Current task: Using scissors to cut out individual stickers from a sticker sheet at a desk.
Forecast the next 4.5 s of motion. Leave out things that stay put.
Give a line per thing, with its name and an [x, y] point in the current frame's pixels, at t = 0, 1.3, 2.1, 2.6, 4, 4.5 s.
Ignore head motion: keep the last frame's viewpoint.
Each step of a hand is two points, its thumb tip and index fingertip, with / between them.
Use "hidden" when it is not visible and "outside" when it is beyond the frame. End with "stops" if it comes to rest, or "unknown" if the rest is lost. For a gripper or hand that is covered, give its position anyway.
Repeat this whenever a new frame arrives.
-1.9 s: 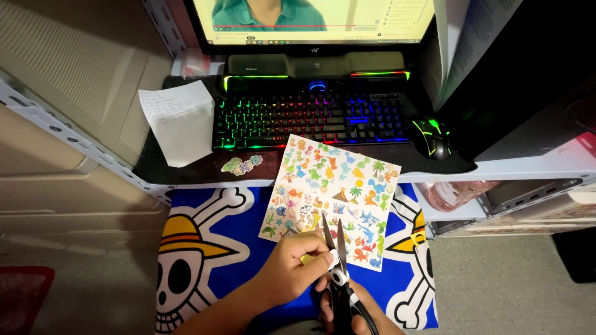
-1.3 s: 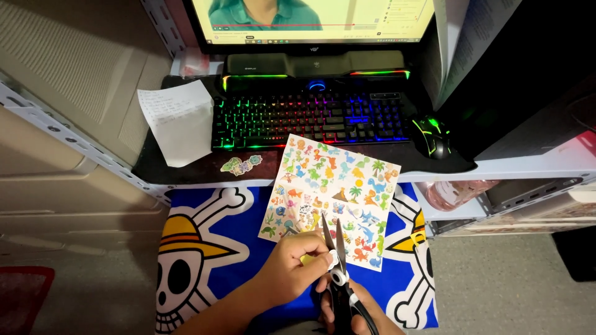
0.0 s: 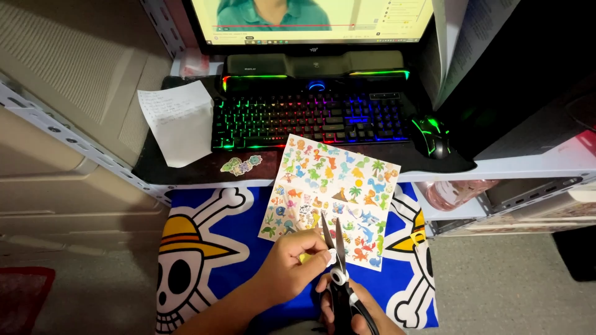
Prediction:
small piece of sticker sheet: [317, 258] [314, 256] [310, 253] [306, 253] [259, 258] [259, 258]
left hand: [326, 259]/[321, 267] [323, 256]/[319, 263] [316, 248]/[320, 255] [314, 248]/[311, 255] [216, 237]/[222, 229] unknown
right hand: [363, 314]/[316, 287] [359, 315]/[317, 289] [355, 314]/[317, 288] [349, 309]/[316, 290] unknown

